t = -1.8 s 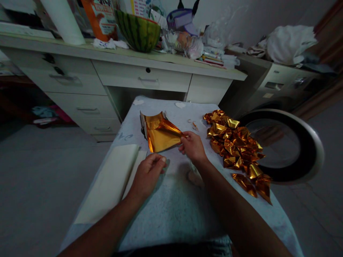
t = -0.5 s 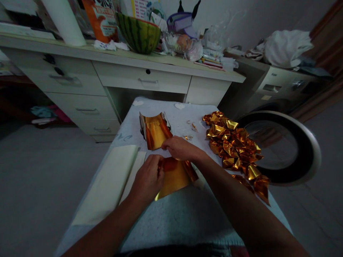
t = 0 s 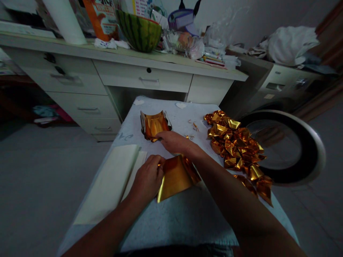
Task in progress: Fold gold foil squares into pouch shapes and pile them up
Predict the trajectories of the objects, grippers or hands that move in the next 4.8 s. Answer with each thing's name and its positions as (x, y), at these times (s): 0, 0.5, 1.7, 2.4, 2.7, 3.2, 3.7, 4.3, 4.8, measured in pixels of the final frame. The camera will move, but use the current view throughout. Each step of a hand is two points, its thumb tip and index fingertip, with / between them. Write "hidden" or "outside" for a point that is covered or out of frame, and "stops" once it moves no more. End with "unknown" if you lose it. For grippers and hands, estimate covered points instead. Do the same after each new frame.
gold foil square with white back: (177, 177) (176, 171) (179, 169) (185, 164) (178, 169) (173, 173) (174, 169) (174, 166) (177, 166)
left hand: (160, 167)/(165, 166) (161, 162)/(163, 155) (162, 156)/(162, 154) (162, 156)/(163, 149) (161, 154)/(162, 149) (164, 162)/(167, 156) (163, 160)/(163, 154) (167, 164)/(165, 149) (167, 160)/(164, 150)
right hand: (164, 141)/(156, 140) (186, 159)/(188, 141) (190, 156)/(190, 153) (200, 160)/(198, 156) (198, 178)/(189, 169) (190, 181)/(182, 181) (184, 168)/(183, 169) (183, 162)/(187, 149) (185, 158)/(188, 159)

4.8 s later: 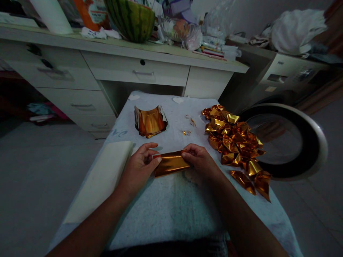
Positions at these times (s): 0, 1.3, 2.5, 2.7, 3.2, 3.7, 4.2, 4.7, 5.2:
left hand: (162, 157)/(158, 146) (161, 157)/(158, 147) (158, 158)/(163, 156) (157, 159)/(162, 158) (171, 168)/(174, 168) (174, 179)/(175, 165) (180, 192)/(177, 168) (175, 198)/(175, 169) (164, 200)/(163, 179)
right hand: (181, 154)/(184, 155) (183, 151)/(185, 155) (181, 155)/(182, 150) (181, 155)/(181, 150) (182, 156)/(180, 150) (182, 155)/(180, 150) (183, 154)/(179, 151) (178, 162)/(174, 160) (165, 172)/(173, 157)

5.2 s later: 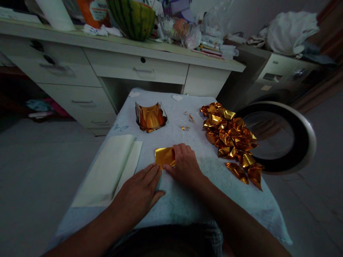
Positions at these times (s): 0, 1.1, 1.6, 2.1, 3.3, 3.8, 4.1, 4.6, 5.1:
gold foil square with white back: (168, 156) (170, 157) (166, 159) (165, 158) (163, 161) (167, 158) (167, 161) (170, 164) (169, 164)
left hand: (164, 189)/(163, 171) (159, 185)/(161, 173) (158, 183)/(161, 173) (154, 159)/(153, 152) (157, 154)/(159, 154) (163, 149)/(162, 147) (164, 151)/(164, 154) stops
right hand: (164, 164)/(172, 151) (189, 155)/(188, 139) (164, 154)/(165, 147) (163, 154)/(163, 149) (166, 153)/(164, 151) (170, 148)/(168, 149) (167, 149)/(165, 151) (165, 154)/(165, 156) (165, 152)/(165, 156)

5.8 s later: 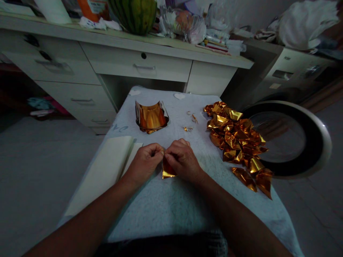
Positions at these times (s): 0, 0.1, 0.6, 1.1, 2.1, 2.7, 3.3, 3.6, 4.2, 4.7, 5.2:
gold foil square with white back: (169, 168) (168, 168) (169, 164) (167, 166) (178, 153) (183, 155) (180, 161) (177, 159) (175, 158) stops
left hand: (164, 153)/(162, 158) (163, 153)/(162, 158) (164, 151)/(162, 157) (163, 153)/(161, 158) (160, 145)/(158, 150) (179, 128)/(180, 130) (176, 149)/(176, 151) (170, 149)/(168, 152) (169, 165)/(173, 162) (168, 171)/(172, 168) (168, 166)/(168, 169)
right hand: (166, 155)/(166, 160) (166, 154)/(166, 160) (167, 152)/(167, 156) (166, 154)/(166, 158) (181, 141)/(179, 144) (187, 145)/(185, 147) (178, 146)/(176, 143) (177, 148)/(177, 145) (179, 150)/(177, 146) (180, 167)/(178, 165) (183, 164)/(183, 167)

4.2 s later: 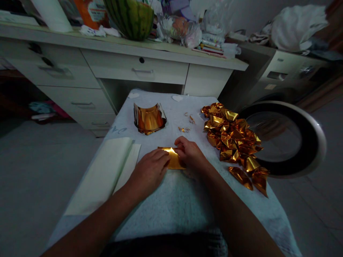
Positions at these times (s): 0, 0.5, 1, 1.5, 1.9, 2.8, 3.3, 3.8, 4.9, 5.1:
left hand: (166, 165)/(171, 162) (165, 171)/(169, 168) (165, 166)/(166, 169) (162, 163)/(162, 168) (161, 162)/(160, 168) (160, 162)/(163, 159) (165, 170)/(168, 169) (154, 177)/(163, 171) (150, 179)/(162, 170) (150, 179)/(162, 170)
right hand: (177, 150)/(174, 146) (177, 167)/(175, 165) (181, 164)/(180, 167) (181, 159)/(183, 163) (181, 159)/(183, 162) (182, 160)/(187, 158) (180, 160)/(177, 164) (170, 162)/(173, 159) (186, 160)/(188, 153) (188, 160)/(189, 153)

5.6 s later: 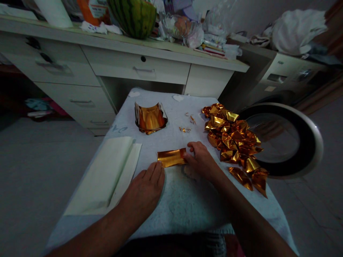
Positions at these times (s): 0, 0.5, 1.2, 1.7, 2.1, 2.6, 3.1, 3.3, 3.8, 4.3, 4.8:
gold foil square with white back: (173, 158) (173, 158) (174, 152) (173, 160) (173, 156) (170, 158) (162, 160) (165, 158) (172, 157) (174, 159) (175, 163)
left hand: (152, 181)/(163, 170) (159, 170)/(162, 171) (164, 158)/(163, 155) (163, 154)/(163, 154) (162, 158)/(166, 154) (174, 164)/(170, 161) (165, 157)/(167, 154) (165, 158)/(169, 153) (166, 157)/(165, 149) (161, 160)/(164, 158) (162, 164)/(173, 162)
right hand: (187, 154)/(187, 148) (184, 161)/(184, 158) (184, 157)/(188, 159) (185, 156)/(185, 160) (183, 153)/(184, 160) (181, 167)/(171, 156) (187, 154)/(181, 148) (188, 149)/(188, 139) (186, 152)/(189, 154) (188, 156)/(188, 148) (188, 157)/(185, 157)

